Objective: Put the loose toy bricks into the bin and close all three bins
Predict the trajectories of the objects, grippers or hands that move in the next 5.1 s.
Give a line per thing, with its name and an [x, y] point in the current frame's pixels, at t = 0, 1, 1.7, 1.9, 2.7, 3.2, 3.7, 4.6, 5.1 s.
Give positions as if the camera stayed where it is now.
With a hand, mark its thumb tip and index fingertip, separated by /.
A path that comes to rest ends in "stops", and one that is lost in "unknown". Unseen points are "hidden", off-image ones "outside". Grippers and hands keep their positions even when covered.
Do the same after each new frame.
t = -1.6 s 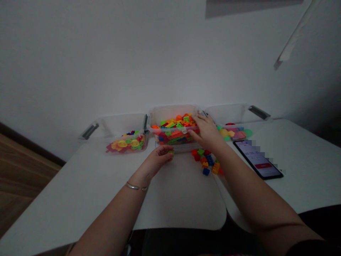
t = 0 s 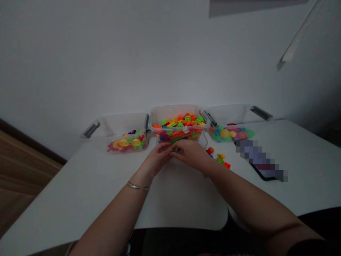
green brick: [203, 152] [203, 152] [203, 152] [199, 153] [189, 157] [184, 159] [184, 159] hidden hidden
small red brick: [196, 153] [196, 153] [196, 153] [194, 153] [191, 152] [180, 157] [180, 156] [181, 159] [178, 157]
small red brick: [199, 158] [199, 158] [199, 158] [199, 158] [191, 157] [181, 163] [180, 162] stops
left hand: [173, 150]/[170, 145] [172, 149]/[170, 146] [172, 149]/[170, 148] [172, 149]/[171, 147] [172, 148]/[172, 147] [178, 163]/[180, 154] [180, 166]/[180, 148] [180, 169]/[186, 156] [178, 166]/[183, 164]
right hand: [172, 153]/[171, 150] [185, 138]/[180, 124] [192, 130]/[188, 123] [195, 151]/[190, 145] [194, 155]/[191, 151] [184, 159]/[180, 156] [183, 160]/[178, 158] [194, 127]/[189, 120] [189, 134]/[187, 118]

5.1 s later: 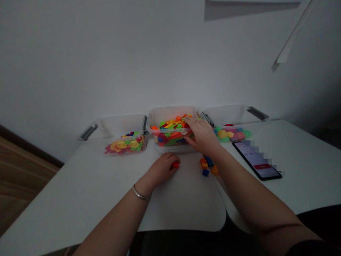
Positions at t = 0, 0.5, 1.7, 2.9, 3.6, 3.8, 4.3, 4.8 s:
small red brick: [175, 165] [175, 158] [173, 158] [172, 155] [169, 152] [171, 149] [190, 128] hidden
left hand: [176, 168]/[180, 166] [177, 161]/[176, 158] [175, 154]/[171, 150] [174, 154]/[169, 148] [172, 154]/[172, 146] [171, 153]/[171, 145] [171, 154]/[176, 153] [174, 157]/[179, 156]
right hand: [186, 136]/[185, 120] [186, 134]/[180, 123] [192, 128]/[187, 125] [189, 131]/[183, 122] [168, 150]/[168, 152] [170, 148]/[172, 147] [190, 126]/[187, 125] [182, 136]/[178, 128]

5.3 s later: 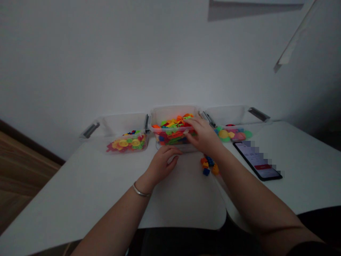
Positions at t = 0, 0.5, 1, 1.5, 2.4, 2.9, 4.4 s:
long orange brick: [223, 172] [223, 172] [229, 169] [234, 166] [224, 167] [219, 167] hidden
long blue brick: [210, 161] [210, 161] [210, 161] [210, 161] [210, 161] [210, 161] [178, 157]
small dark blue brick: [206, 171] [206, 171] [207, 168] [208, 159] [196, 166] [197, 166] [181, 167]
small amber brick: [206, 165] [206, 165] [205, 163] [205, 156] [186, 164] [186, 165] hidden
small orange-red brick: [204, 161] [204, 161] [203, 160] [203, 154] [182, 159] hidden hidden
red brick: [209, 151] [209, 151] [209, 151] [209, 151] [209, 151] [190, 160] hidden
left hand: [176, 156]/[182, 155] [177, 159]/[182, 156] [178, 160]/[183, 157] [178, 162]/[184, 159] [180, 163]/[186, 157] [182, 167]/[191, 160] [174, 160]/[179, 156]
right hand: [188, 132]/[183, 122] [199, 148]/[197, 140] [198, 166]/[201, 151] [202, 156]/[202, 153] [197, 156]/[193, 150] [210, 164]/[212, 151] [179, 160]/[179, 154]

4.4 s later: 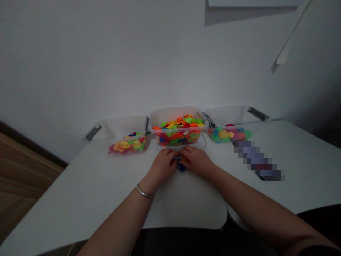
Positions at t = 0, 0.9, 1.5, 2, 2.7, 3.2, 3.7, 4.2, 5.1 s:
long yellow brick: hidden [181, 152] [180, 127] [185, 127] [186, 127] hidden hidden hidden hidden
small light green brick: [198, 155] [198, 155] [198, 155] [198, 155] [198, 155] [198, 154] [195, 150] [192, 146] hidden
left hand: [174, 161]/[179, 157] [178, 156]/[179, 151] [168, 148]/[171, 146] [173, 151]/[176, 150] [174, 154]/[177, 152] [175, 155]/[178, 152] stops
right hand: [179, 161]/[180, 155] [180, 159]/[174, 150] [187, 126]/[182, 126] [190, 127]/[186, 128] [191, 128]/[188, 124] [197, 153]/[195, 152] unknown

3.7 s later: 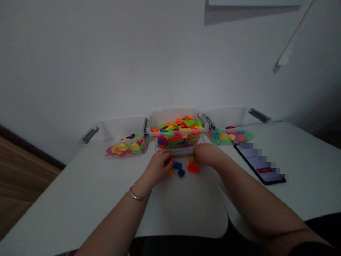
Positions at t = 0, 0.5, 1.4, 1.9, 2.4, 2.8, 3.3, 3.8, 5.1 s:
small yellow brick: [191, 160] [191, 160] [191, 160] [191, 160] [188, 160] [188, 162] [192, 132] [193, 129] hidden

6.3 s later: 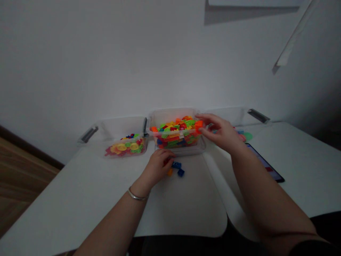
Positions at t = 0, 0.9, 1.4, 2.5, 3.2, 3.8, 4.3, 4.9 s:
long blue brick: [177, 165] [177, 165] [177, 165] [178, 162] [184, 148] [198, 122] [195, 123] hidden
right hand: [199, 129]/[194, 121] [194, 129]/[192, 125] [199, 127]/[195, 119] [180, 162]/[177, 161] [185, 150]/[180, 147] [202, 124]/[199, 119] [197, 127]/[197, 117] [187, 144]/[183, 144]

